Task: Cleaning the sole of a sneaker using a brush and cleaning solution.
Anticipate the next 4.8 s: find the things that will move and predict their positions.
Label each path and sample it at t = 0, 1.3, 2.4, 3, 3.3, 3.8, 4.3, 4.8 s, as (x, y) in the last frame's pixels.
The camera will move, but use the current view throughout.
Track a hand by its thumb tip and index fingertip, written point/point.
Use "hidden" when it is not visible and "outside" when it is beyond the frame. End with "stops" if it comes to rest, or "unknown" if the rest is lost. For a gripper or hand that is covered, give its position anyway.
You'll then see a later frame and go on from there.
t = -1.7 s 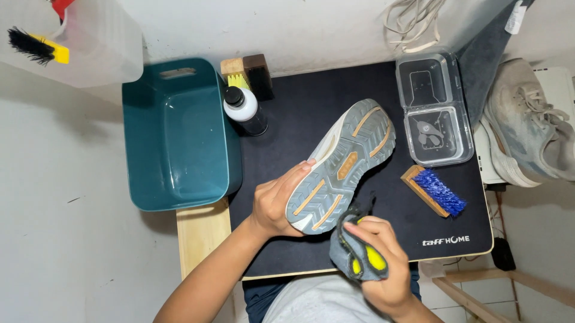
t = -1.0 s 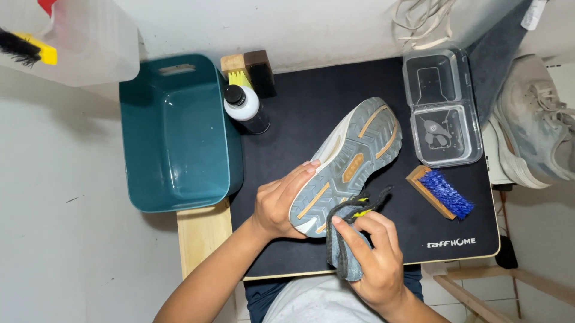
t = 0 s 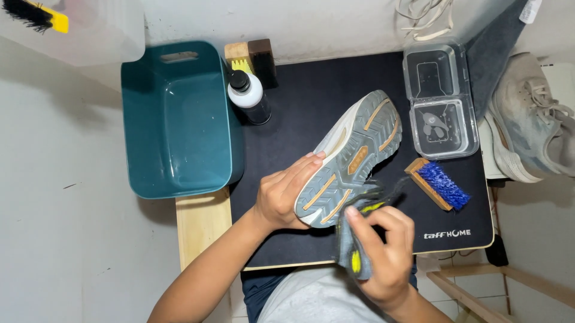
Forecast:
sneaker with grey and orange sole: (350, 160) (351, 157) (352, 152) (353, 153) (357, 156) (363, 173) (356, 179) (350, 168)
grey and yellow cloth: (358, 233) (341, 228) (356, 196) (364, 249) (372, 235) (372, 223) (375, 221) (379, 222)
left hand: (326, 214)/(319, 163) (326, 211)/(318, 160) (328, 208)/(319, 159) (337, 216)/(315, 154) (341, 217)/(316, 155) (345, 231)/(324, 173) (339, 234)/(319, 176) (335, 221)/(315, 167)
right hand: (351, 239)/(354, 210) (340, 239)/(331, 218) (342, 216)/(354, 188) (377, 272)/(358, 240) (387, 228)/(383, 206) (391, 218)/(390, 198) (400, 216)/(393, 199) (404, 214)/(397, 196)

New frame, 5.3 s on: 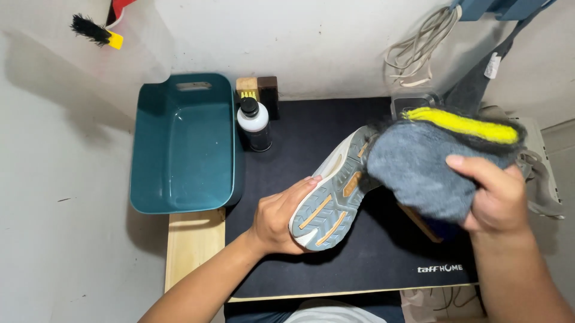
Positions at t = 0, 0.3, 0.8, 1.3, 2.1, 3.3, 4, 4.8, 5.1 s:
grey and yellow cloth: (433, 160) (352, 77) (337, 96) (343, 105) stops
wooden brush with blue bristles: (431, 227) (431, 227) (431, 227) (431, 227) (428, 229) (427, 160) (431, 161) (447, 155) (445, 155)
right hand: (454, 159)/(450, 128) (343, 73)/(341, 62) (350, 83)/(353, 85) (383, 116)/(396, 108) (430, 244)/(448, 235) (419, 160)/(439, 145) (421, 158)/(443, 145) (443, 154)/(464, 140) (440, 154)/(461, 142)

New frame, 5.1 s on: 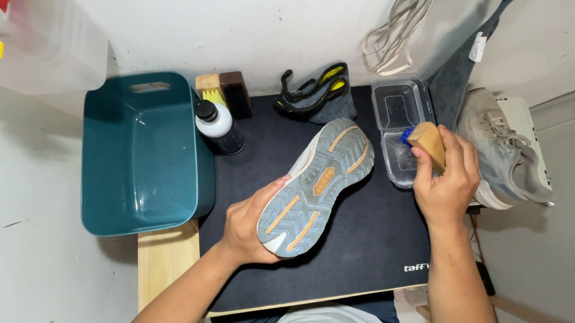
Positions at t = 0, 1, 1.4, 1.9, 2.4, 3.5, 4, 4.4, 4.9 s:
sneaker with grey and orange sole: (318, 185) (317, 185) (315, 185) (312, 186) (305, 192) (340, 201) (341, 202) (327, 193) (319, 181)
wooden brush with blue bristles: (427, 144) (426, 149) (424, 150) (417, 145) (415, 150) outside (380, 255) (342, 246) (314, 229)
left hand: (303, 239)/(280, 184) (305, 237)/(280, 185) (304, 241)/(277, 184) (305, 243)/(275, 186) (300, 251)/(266, 191) (345, 237)/(345, 187) (358, 246)/(324, 188) (336, 236)/(298, 186) (322, 239)/(285, 184)
right hand: (419, 145)/(441, 130) (410, 147)/(435, 134) (411, 147)/(438, 136) (420, 150)/(434, 133) (424, 161)/(437, 137) (324, 322)/(347, 269) (370, 239)/(387, 197) (333, 242)/(350, 201) (301, 235)/(317, 201)

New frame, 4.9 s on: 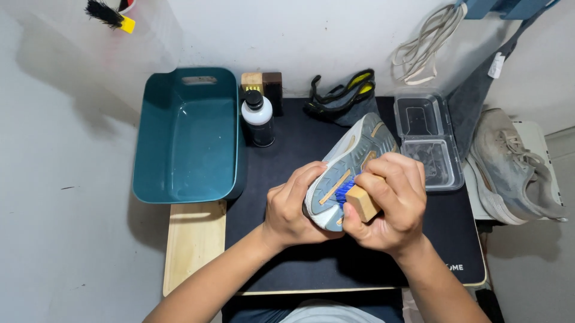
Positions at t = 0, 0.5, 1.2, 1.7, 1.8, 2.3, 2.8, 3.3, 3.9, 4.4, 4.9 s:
wooden brush with blue bristles: (361, 196) (349, 208) (357, 189) (363, 185) (336, 231) (339, 227) (344, 216) (356, 199) (359, 189) (333, 224) (320, 231)
left hand: (353, 221)/(324, 169) (345, 215)/(321, 167) (341, 217)/(315, 166) (340, 216)/(314, 165) (327, 210)/(315, 166) (338, 216)/(316, 166) (339, 217)/(316, 166) (339, 215)/(315, 164) (341, 221)/(317, 167) (335, 214)/(315, 168) (334, 210)/(313, 170)
right hand: (342, 208)/(355, 182) (324, 218)/(340, 201) (344, 198)/(352, 179) (347, 191)/(358, 172) (325, 238)/(327, 215) (324, 252)/(321, 236) (329, 245)/(328, 225) (342, 216)/(347, 194) (339, 194)/(351, 178) (308, 242)/(319, 218) (299, 258)/(295, 241)

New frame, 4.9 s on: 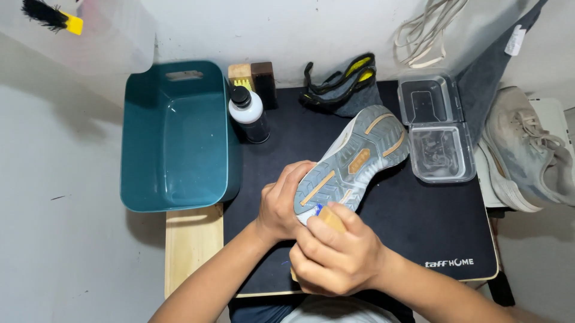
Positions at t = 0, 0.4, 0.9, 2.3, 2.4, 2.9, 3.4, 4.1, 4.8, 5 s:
wooden brush with blue bristles: (319, 239) (321, 239) (321, 239) (353, 210) (373, 179) (349, 208) (328, 223) (360, 168) (315, 234) (354, 174)
left hand: (335, 212)/(311, 169) (318, 189)/(311, 166) (318, 190)/(312, 167) (345, 227)/(316, 168) (346, 227)/(317, 169) (338, 217)/(313, 169) (316, 203)/(311, 167) (342, 224)/(313, 167) (313, 193)/(311, 169) (342, 230)/(315, 169)
right hand: (297, 270)/(292, 251) (293, 275)/(298, 255) (293, 270)/(298, 254) (332, 227)/(337, 207) (351, 183)/(364, 165) (328, 215)/(340, 196) (301, 253)/(312, 231) (338, 168)/(349, 158) (292, 273)/(296, 261) (333, 179)/(346, 161)

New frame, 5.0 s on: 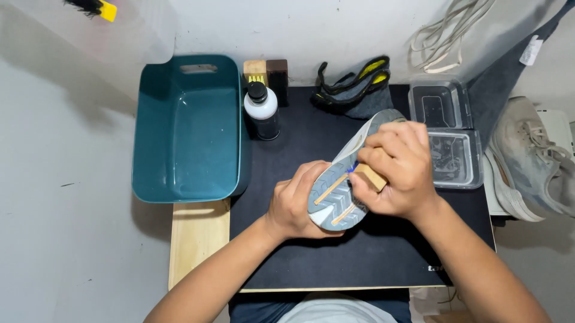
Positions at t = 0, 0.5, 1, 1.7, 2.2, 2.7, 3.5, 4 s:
wooden brush with blue bristles: (370, 173) (357, 204) (337, 225) (374, 173) (355, 199) (345, 219) (366, 183) (355, 214)
left hand: (354, 229)/(329, 167) (349, 217)/(333, 167) (327, 196)/(326, 166) (352, 230)/(327, 167) (347, 218)/(331, 167) (348, 223)/(327, 168) (351, 228)/(327, 168) (336, 213)/(327, 168)
right hand: (350, 178)/(362, 161) (333, 213)/(342, 196) (310, 266)/(314, 247) (356, 172)/(367, 159) (327, 213)/(336, 193) (318, 251)/(324, 234) (344, 186)/(356, 172) (327, 245)/(336, 218)

